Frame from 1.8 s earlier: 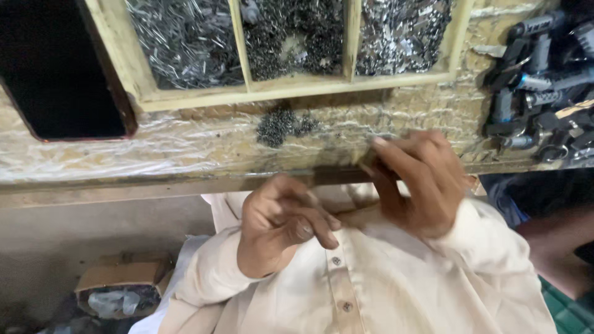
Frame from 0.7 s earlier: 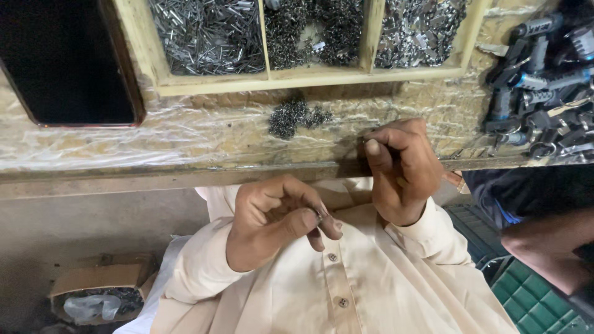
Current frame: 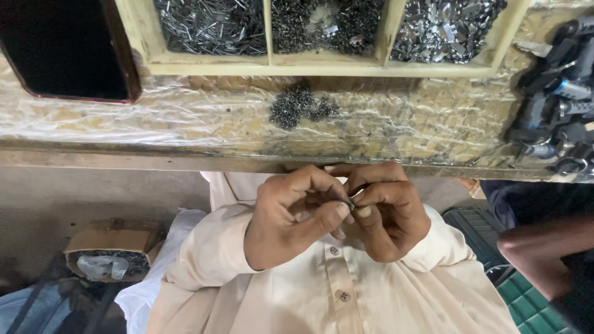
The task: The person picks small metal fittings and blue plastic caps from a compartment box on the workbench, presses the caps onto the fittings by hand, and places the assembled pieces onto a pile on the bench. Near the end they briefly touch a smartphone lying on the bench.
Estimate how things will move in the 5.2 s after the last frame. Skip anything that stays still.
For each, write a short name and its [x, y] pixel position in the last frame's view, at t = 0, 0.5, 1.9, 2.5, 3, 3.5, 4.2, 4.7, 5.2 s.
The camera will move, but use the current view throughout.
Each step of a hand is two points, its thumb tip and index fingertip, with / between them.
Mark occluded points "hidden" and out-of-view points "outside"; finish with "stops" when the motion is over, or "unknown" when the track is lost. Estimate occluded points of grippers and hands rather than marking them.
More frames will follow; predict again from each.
small flat metal plate: [349, 206] [354, 213] [296, 183] [317, 193] [334, 202] [338, 190] [343, 174] stops
left hand: [338, 211]/[340, 201] [336, 221]/[334, 214] [292, 183]/[294, 176] [314, 194]/[319, 188] [324, 205]/[327, 201] [323, 206]/[328, 199] [327, 184]/[331, 174] [330, 180]/[335, 171] [332, 183]/[335, 174]
right hand: [366, 204]/[368, 197] [364, 212]/[364, 207] [326, 176]/[328, 168] [376, 192]/[377, 188] [354, 205]/[359, 201] [335, 205]/[348, 195] unknown

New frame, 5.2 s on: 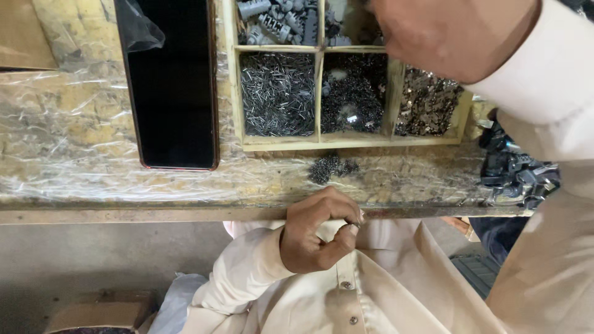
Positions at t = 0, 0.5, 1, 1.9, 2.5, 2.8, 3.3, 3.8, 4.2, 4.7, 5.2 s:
small flat metal plate: [357, 221] [348, 263] [360, 259] hidden hidden hidden hidden hidden hidden hidden hidden
grey lock cylinder: hidden hidden [365, 256] [396, 235] [357, 214] [367, 200] [341, 215] [346, 225] [345, 237] [344, 250] [345, 229]
blue cap: hidden hidden hidden hidden hidden hidden [368, 221] [354, 223] [346, 222] [350, 253] [365, 246]
left hand: [347, 228]/[350, 220] [338, 258]/[341, 251] [353, 259]/[353, 254] [387, 267]/[384, 235] [356, 222]/[357, 221] [355, 213]/[358, 212] [340, 222]/[336, 218] [342, 222]/[338, 218] [339, 224]/[328, 188] [347, 258]/[355, 245] [350, 252]/[361, 245]
right hand: [397, 21]/[384, 7] [364, 245]/[355, 223] [371, 253]/[372, 238] [386, 236]/[397, 232] [447, 34]/[433, 19] [462, 14]/[447, 0] [376, 226]/[370, 206] [359, 230]/[359, 213] [351, 231]/[355, 215] [368, 258]/[378, 252] [377, 261]/[376, 249]

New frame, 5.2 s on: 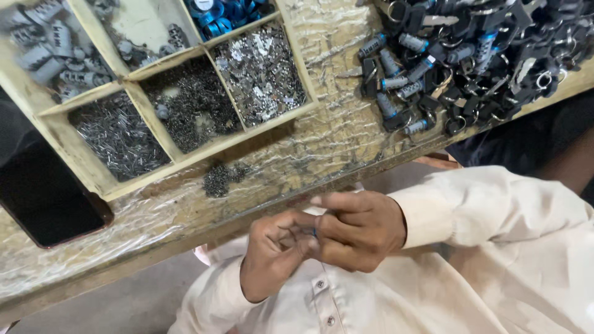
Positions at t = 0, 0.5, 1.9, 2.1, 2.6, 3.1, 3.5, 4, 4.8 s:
grey lock cylinder: [294, 223] [287, 203] hidden hidden hidden hidden hidden hidden hidden
blue cap: [315, 232] [294, 201] hidden hidden hidden hidden hidden hidden hidden
small flat metal plate: hidden hidden hidden hidden hidden hidden [287, 251] [289, 260] [273, 243]
left hand: [310, 242]/[319, 231] [292, 208]/[290, 193] [307, 245]/[302, 221] [308, 248]/[266, 198] [297, 229]/[277, 211] [295, 247]/[277, 253] [287, 261]/[280, 252] [284, 261]/[285, 254] [272, 241]/[267, 235]
right hand: [323, 244]/[315, 233] [431, 15]/outside [345, 228]/[324, 218] [370, 134]/[345, 121] [324, 99]/[309, 88] [292, 269]/[278, 269] [342, 174]/[339, 165] [317, 181]/[304, 172] [300, 171]/[298, 168]

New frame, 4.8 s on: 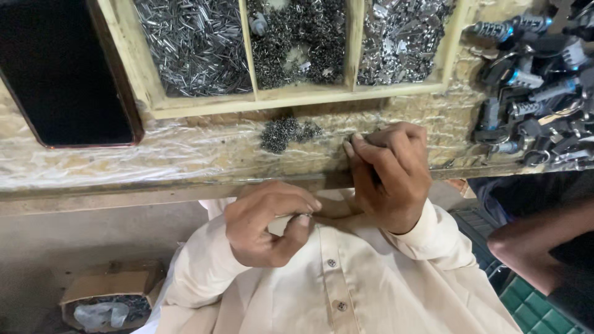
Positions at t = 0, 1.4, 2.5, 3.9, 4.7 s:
small flat metal plate: [305, 215] [345, 217] [321, 191] [300, 189] [321, 199]
left hand: [303, 213]/[303, 206] [336, 222]/[336, 216] [313, 196]/[311, 186] [298, 192]/[302, 186] [314, 200]/[315, 196]
right hand: [353, 147]/[358, 144] [362, 215]/[358, 210] [290, 84]/[259, 56] [360, 176]/[362, 172] [338, 201]/[338, 198]

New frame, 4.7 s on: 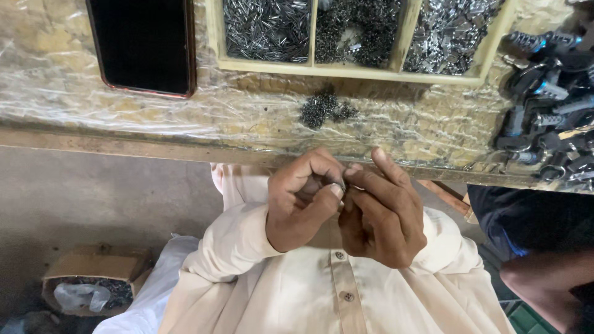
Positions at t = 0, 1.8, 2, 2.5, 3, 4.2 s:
small flat metal plate: [341, 188] [346, 174] [335, 193] [345, 211] hidden hidden
grey lock cylinder: hidden outside [361, 169] [359, 204] [354, 221] [350, 260]
left hand: [334, 189]/[336, 184] [331, 177]/[336, 170] [328, 191]/[334, 186] [335, 209]/[339, 207] [335, 223]/[329, 218] [332, 256]/[339, 248]
right hand: [358, 191]/[360, 187] outside [373, 188]/[366, 152] [363, 207]/[365, 188] [367, 218]/[360, 203] [454, 59]/[449, 48]

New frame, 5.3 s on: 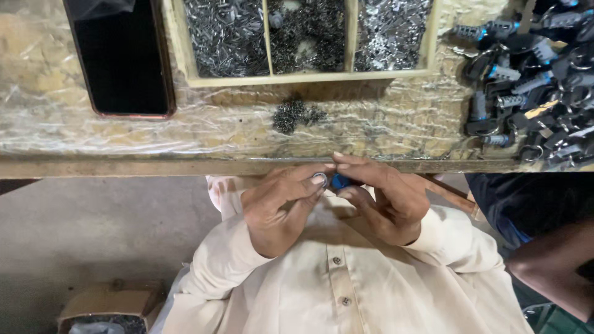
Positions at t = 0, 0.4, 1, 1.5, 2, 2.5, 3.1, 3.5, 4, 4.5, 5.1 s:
grey lock cylinder: [319, 180] [323, 192] [329, 232] [316, 207] [307, 179] [306, 181] hidden hidden hidden hidden hidden
blue cap: [340, 181] [329, 191] [341, 236] [323, 207] [315, 179] [315, 179] hidden hidden hidden hidden hidden
black-headed key: hidden hidden hidden hidden [376, 170] [347, 181] hidden hidden hidden hidden hidden
left hand: [318, 191]/[312, 189] [316, 196]/[314, 175] [332, 246]/[342, 227] [322, 214]/[321, 197] [319, 186]/[316, 166] [314, 182]/[310, 162] [331, 201]/[299, 144] [324, 185]/[312, 154] [327, 192]/[313, 161] [326, 207]/[319, 169] [314, 224]/[313, 212]
right hand: [349, 191]/[351, 170] [334, 201]/[338, 181] [333, 223]/[351, 220] [490, 60]/[505, 54] [379, 169]/[383, 150] [350, 181]/[357, 172] outside [408, 70]/[405, 57] [422, 46]/[424, 40] [392, 151]/[385, 138] [365, 151]/[361, 133]

